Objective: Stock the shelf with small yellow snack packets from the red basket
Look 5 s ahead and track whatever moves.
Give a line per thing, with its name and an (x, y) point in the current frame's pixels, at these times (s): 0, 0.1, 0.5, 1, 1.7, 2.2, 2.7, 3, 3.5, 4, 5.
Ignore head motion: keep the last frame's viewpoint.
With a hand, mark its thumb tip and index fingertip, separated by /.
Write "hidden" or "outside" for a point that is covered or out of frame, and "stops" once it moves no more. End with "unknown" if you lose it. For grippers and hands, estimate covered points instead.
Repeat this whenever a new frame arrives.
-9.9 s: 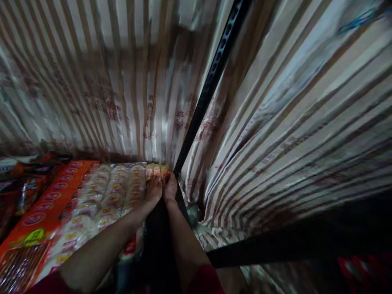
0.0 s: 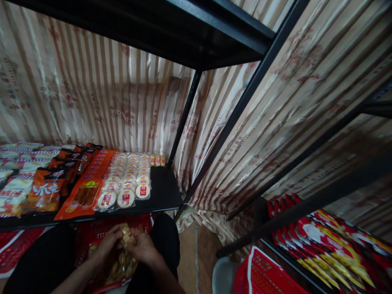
small yellow snack packet: (127, 236) (133, 228) (147, 215) (154, 207) (157, 204) (156, 206) (152, 206) (151, 206) (150, 205) (154, 199) (163, 184)
left hand: (127, 232)/(126, 226) (133, 226)/(132, 219) (145, 215)/(144, 209) (152, 211)/(148, 207) (152, 211)/(152, 206) (150, 216)/(149, 207) (148, 217)/(147, 208) (143, 219)/(147, 210) (138, 212)/(145, 207) (148, 198)/(151, 194) (160, 183)/(165, 180)
right hand: (123, 250)/(125, 239) (131, 242)/(131, 232) (150, 219)/(153, 212) (162, 204)/(164, 200) (164, 197)/(164, 193) (163, 199)/(163, 195) (161, 201)/(164, 197) (160, 200)/(160, 199) (159, 203)/(160, 199) (159, 203)/(159, 197) (163, 187)/(164, 181)

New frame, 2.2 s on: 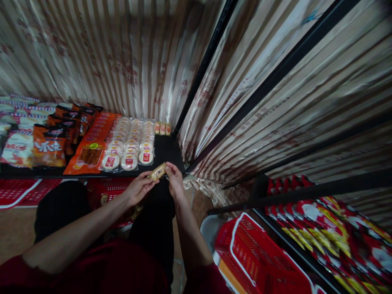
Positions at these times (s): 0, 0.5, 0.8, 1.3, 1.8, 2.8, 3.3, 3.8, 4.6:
small yellow snack packet: (159, 172) (155, 172) (154, 173) (153, 171) (158, 166) (167, 153) (172, 142) (175, 137) (175, 130)
left hand: (153, 180)/(152, 173) (150, 182)/(150, 174) (146, 183)/(150, 176) (141, 177)/(148, 172) (152, 164)/(155, 161) (164, 151)/(169, 149) (168, 145)/(171, 139) (168, 138)/(173, 133) (167, 138)/(171, 134)
right hand: (166, 167)/(167, 164) (164, 169)/(167, 165) (163, 168)/(163, 166) (162, 170)/(163, 167) (162, 170)/(162, 164) (167, 156)/(169, 150) (171, 145)/(176, 142) (174, 140)/(178, 139) (174, 134)/(177, 132)

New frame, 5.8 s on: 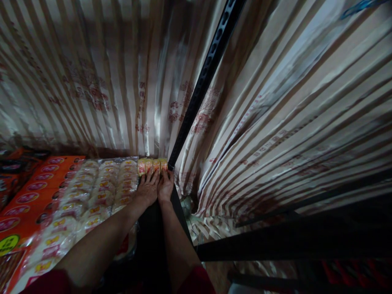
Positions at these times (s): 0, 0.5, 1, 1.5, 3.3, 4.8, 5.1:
left hand: (157, 187)/(160, 175) (157, 186)/(160, 177) (156, 184)/(159, 176) (152, 193)/(158, 183) unknown

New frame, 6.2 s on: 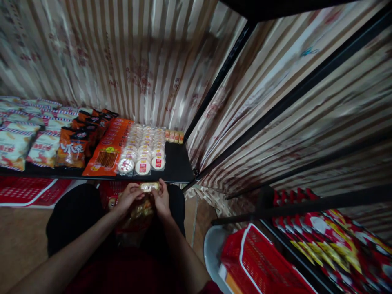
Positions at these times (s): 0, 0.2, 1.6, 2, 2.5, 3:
small yellow snack packet: (149, 187) (152, 184) (170, 180) (174, 179) (175, 177) (178, 174)
left hand: (144, 190)/(138, 188) (148, 188)/(141, 186) (166, 176)/(163, 176) (170, 178)/(169, 176) (170, 178)/(171, 172) (173, 178)/(174, 173)
right hand: (152, 190)/(157, 180) (156, 186)/(161, 176) (173, 184)/(175, 181) (177, 183)/(180, 183) (179, 182)/(180, 183) (182, 174)/(183, 170)

